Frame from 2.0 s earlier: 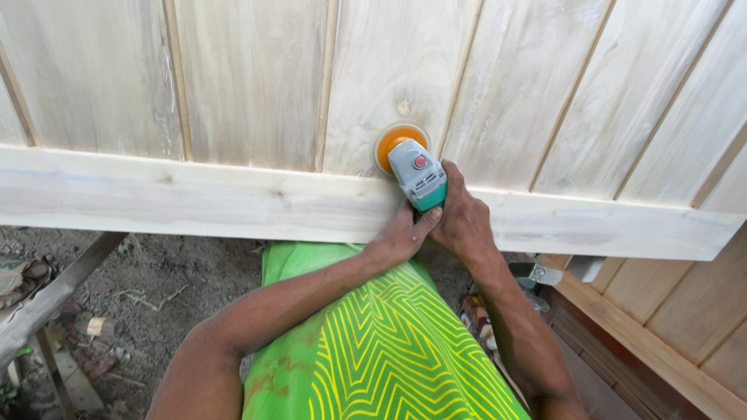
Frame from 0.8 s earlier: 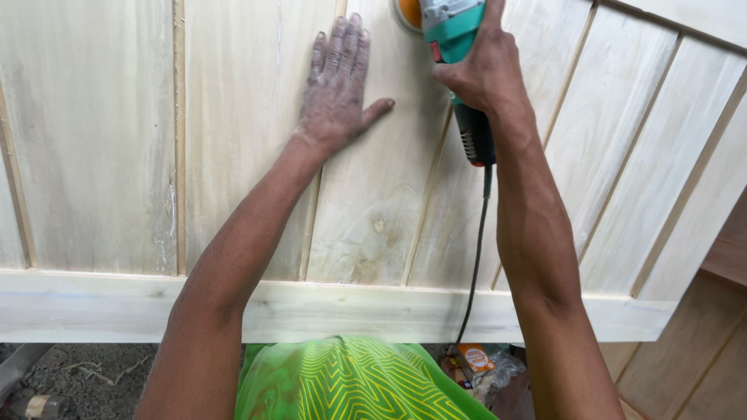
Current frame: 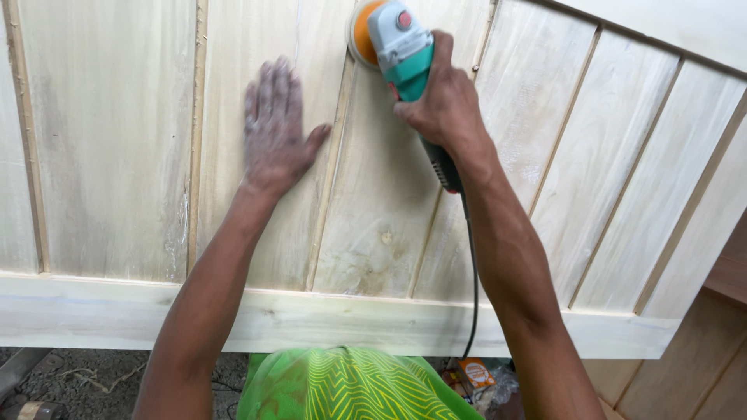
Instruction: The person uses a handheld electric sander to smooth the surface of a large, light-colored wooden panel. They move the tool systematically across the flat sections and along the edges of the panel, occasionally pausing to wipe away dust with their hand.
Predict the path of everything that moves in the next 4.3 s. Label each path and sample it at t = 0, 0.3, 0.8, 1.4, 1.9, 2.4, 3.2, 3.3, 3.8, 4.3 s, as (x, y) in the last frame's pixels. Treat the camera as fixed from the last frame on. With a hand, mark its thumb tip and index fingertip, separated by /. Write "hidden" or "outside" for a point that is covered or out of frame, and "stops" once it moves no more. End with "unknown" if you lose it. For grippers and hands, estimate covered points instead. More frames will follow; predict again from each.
teal and gray corded sander with orange disc: (409, 64) (470, 82) (426, 161) (394, 314) (385, 323) (327, 321) (308, 318) (324, 317) (321, 305) (283, 258)
left hand: (334, 127)/(292, 71) (290, 213)/(233, 172) (320, 315)/(284, 280) (312, 323)/(275, 295) (391, 359)/(393, 339) (340, 356)/(351, 328) (319, 353)/(332, 317) (333, 357)/(348, 320) (331, 343)/(344, 311) (299, 291)/(312, 271)
right hand: (407, 103)/(439, 37) (454, 119)/(497, 63) (419, 194)/(452, 143) (398, 344)/(412, 291) (382, 350)/(400, 307) (334, 348)/(340, 302) (316, 344)/(319, 295) (328, 344)/(337, 296) (324, 334)/(332, 286) (281, 291)/(290, 238)

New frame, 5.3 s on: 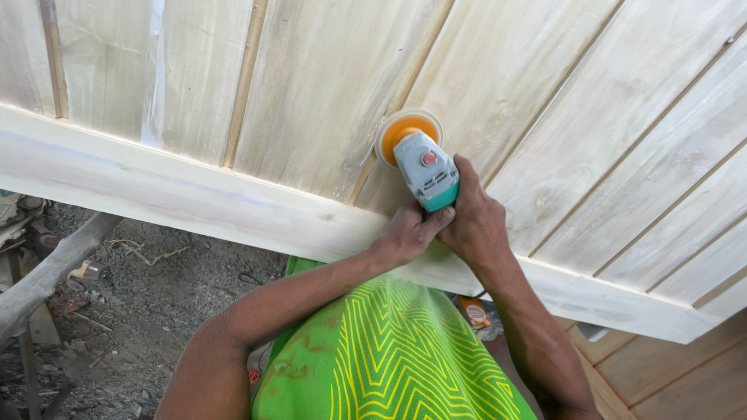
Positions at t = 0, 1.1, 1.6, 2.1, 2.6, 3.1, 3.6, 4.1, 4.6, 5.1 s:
teal and gray corded sander with orange disc: (433, 181) outside outside outside (557, 87) outside outside outside outside outside
left hand: (450, 213)/(448, 196) outside outside outside/(631, 8) (571, 119)/(539, 108) (635, 15)/(590, 25) outside/(601, 8) outside outside outside
right hand: (433, 211)/(463, 157) outside outside outside (533, 115)/(604, 64) (578, 28)/outside outside outside outside outside

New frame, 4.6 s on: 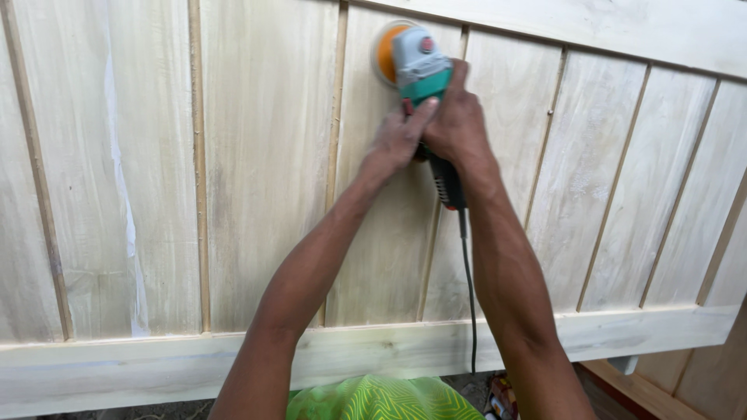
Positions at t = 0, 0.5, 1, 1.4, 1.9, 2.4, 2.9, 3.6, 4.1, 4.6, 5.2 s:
teal and gray corded sander with orange disc: (424, 78) (424, 82) (437, 96) (396, 143) (456, 101) (443, 172) (442, 288) (436, 353) (399, 353) (379, 356) (440, 320)
left hand: (431, 102)/(428, 113) (438, 105)/(435, 112) (441, 121)/(435, 127) (414, 164)/(411, 155) (473, 120)/(459, 128) (458, 194)/(447, 189) (455, 316)/(442, 298) (452, 386)/(440, 352) (416, 385)/(410, 354) (401, 383)/(402, 360) (458, 354)/(448, 323)
right hand: (411, 107)/(451, 67) (415, 111)/(450, 68) (423, 121)/(465, 82) (406, 171)/(424, 114) (446, 124)/(482, 82) (438, 191)/(466, 154) (435, 310)/(461, 274) (428, 375)/(453, 339) (401, 378)/(419, 339) (393, 381)/(401, 339) (439, 347)/(459, 310)

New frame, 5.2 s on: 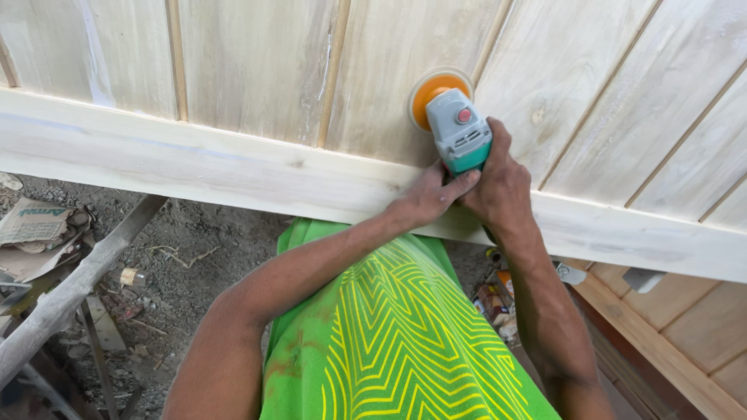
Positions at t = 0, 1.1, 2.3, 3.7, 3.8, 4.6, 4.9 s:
teal and gray corded sander with orange disc: (463, 141) (420, 163) (410, 167) (440, 171) (466, 154) (451, 165) (448, 163)
left hand: (476, 178)/(468, 158) (438, 197)/(436, 183) (430, 199)/(432, 183) (459, 201)/(457, 185) (474, 191)/(468, 184) (466, 196)/(460, 192) (465, 195)/(462, 190)
right hand: (454, 171)/(494, 121) (428, 189)/(447, 140) (422, 195)/(440, 143) (448, 192)/(468, 141) (457, 183)/(486, 134) (452, 187)/(476, 137) (451, 185)/(476, 134)

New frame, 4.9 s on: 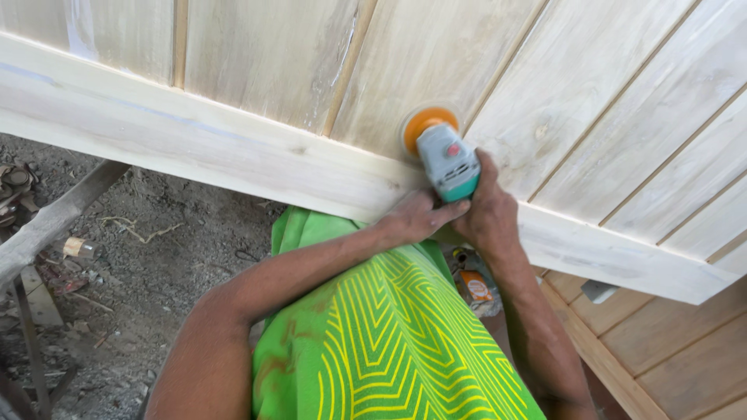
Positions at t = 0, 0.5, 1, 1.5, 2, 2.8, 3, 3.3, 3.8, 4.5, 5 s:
teal and gray corded sander with orange disc: (453, 173) (444, 163) (485, 93) (538, 28) (421, 97) (392, 148) (414, 143) (447, 144) (394, 147) (477, 129) outside
left hand: (467, 207)/(461, 200) (457, 200)/(451, 192) (452, 226)/(446, 181) (348, 161)/(341, 111) (419, 164)/(429, 150) (412, 177)/(411, 159) (414, 196)/(410, 174) (357, 164)/(342, 122) (297, 115)/(276, 71) (404, 85)/(405, 9) outside
right hand: (453, 195)/(486, 147) (449, 189)/(475, 138) (466, 129)/(516, 63) outside (416, 134)/(454, 64) (403, 178)/(422, 116) (413, 178)/(445, 114) (430, 172)/(476, 118) (391, 185)/(421, 121) (461, 160)/(511, 103) outside

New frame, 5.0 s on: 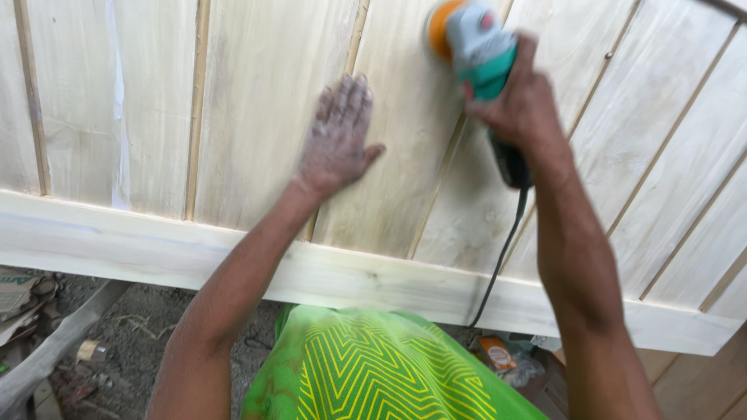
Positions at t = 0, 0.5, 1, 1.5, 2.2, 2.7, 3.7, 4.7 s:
teal and gray corded sander with orange disc: (484, 62) (471, 127) (428, 221) (470, 191) outside outside (394, 202) (323, 172)
left hand: (384, 147)/(366, 92) (342, 149)/(323, 111) (442, 245)/(444, 237) (492, 204)/(484, 192) outside/(531, 15) outside/(521, 20) (403, 226)/(407, 215) (330, 195)/(343, 190)
right hand: (470, 95)/(518, 34) (438, 113)/(469, 59) (434, 246)/(453, 200) (466, 215)/(493, 167) (508, 17)/outside (483, 21)/outside (388, 228)/(415, 184) (323, 204)/(343, 150)

